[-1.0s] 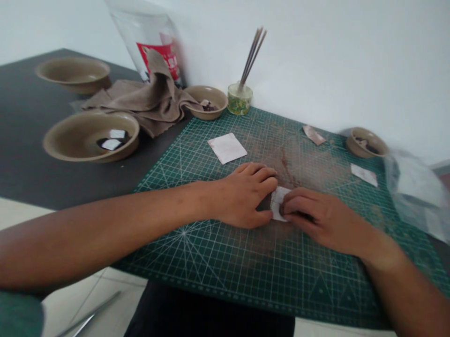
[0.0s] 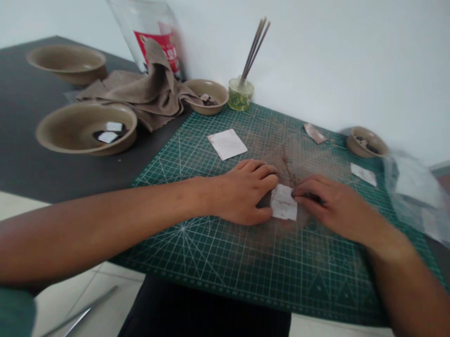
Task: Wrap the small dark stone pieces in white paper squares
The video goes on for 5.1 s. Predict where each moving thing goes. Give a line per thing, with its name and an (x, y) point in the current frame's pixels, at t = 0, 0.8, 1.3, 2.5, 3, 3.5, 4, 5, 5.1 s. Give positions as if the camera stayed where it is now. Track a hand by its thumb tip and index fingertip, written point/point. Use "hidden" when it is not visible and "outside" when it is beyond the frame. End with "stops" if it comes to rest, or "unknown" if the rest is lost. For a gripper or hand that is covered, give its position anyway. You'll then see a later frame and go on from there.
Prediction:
small dark stone piece: (294, 195) (296, 199) (285, 208) (289, 188) (283, 213) (290, 191) (278, 207) (287, 216) (281, 200)
right hand: (297, 203)/(293, 203) (296, 206)/(291, 206) (292, 213)/(286, 215) (293, 198)/(290, 199) (287, 211)/(284, 215) (293, 200)/(289, 200) (287, 208)/(281, 210) (291, 216)/(287, 218) (291, 206)/(288, 207)

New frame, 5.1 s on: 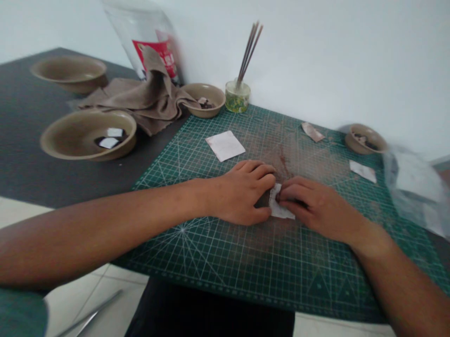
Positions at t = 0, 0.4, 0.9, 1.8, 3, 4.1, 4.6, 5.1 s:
small dark stone piece: (278, 198) (279, 191) (291, 199) (280, 189) (292, 201) (300, 186) (304, 183) (292, 198)
left hand: (270, 211)/(273, 190) (270, 211)/(273, 190) (270, 211)/(272, 191) (270, 211)/(273, 190) (271, 210)/(272, 190) (289, 201)/(284, 178) (311, 196)/(317, 186) (300, 159)/(307, 167)
right hand: (289, 204)/(285, 205) (288, 199)/(285, 201) (290, 204)/(287, 206) (288, 198)/(283, 198) (291, 207)/(290, 210) (301, 187)/(305, 190) (314, 184)/(308, 183) (292, 215)/(299, 209)

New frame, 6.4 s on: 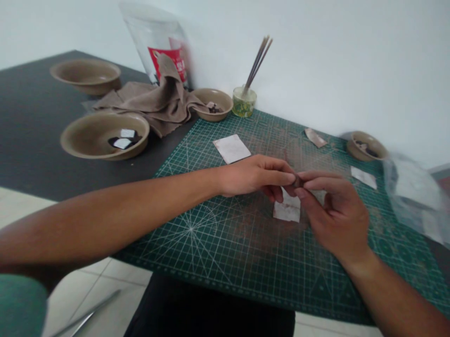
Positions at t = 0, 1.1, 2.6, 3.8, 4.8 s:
small dark stone piece: (296, 183) (282, 156) (281, 157) (269, 161) (294, 204)
creased white paper square: (287, 205) (287, 205) (289, 211) (321, 164) (254, 127)
left hand: (303, 182)/(301, 187) (285, 152)/(278, 156) (287, 153)/(278, 157) (294, 169)/(285, 161) (298, 218)/(300, 209)
right hand: (298, 191)/(304, 188) (288, 214)/(287, 181) (291, 216)/(282, 207) (320, 168)/(313, 167) (303, 133)/(313, 124)

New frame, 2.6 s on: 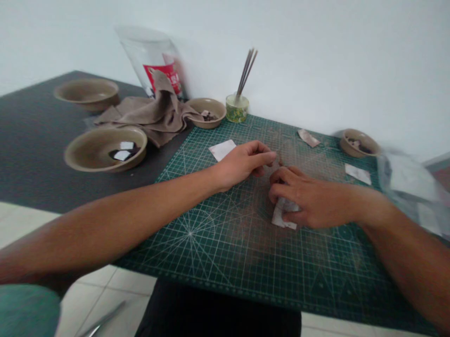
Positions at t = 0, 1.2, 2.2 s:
small dark stone piece: (273, 160) (260, 165) (287, 204)
creased white paper square: (285, 212) (313, 163) (248, 131)
left hand: (278, 156)/(271, 159) (284, 171)/(276, 163) (291, 217)/(293, 208)
right hand: (286, 216)/(277, 208) (311, 168)/(305, 167) (296, 135)/(305, 126)

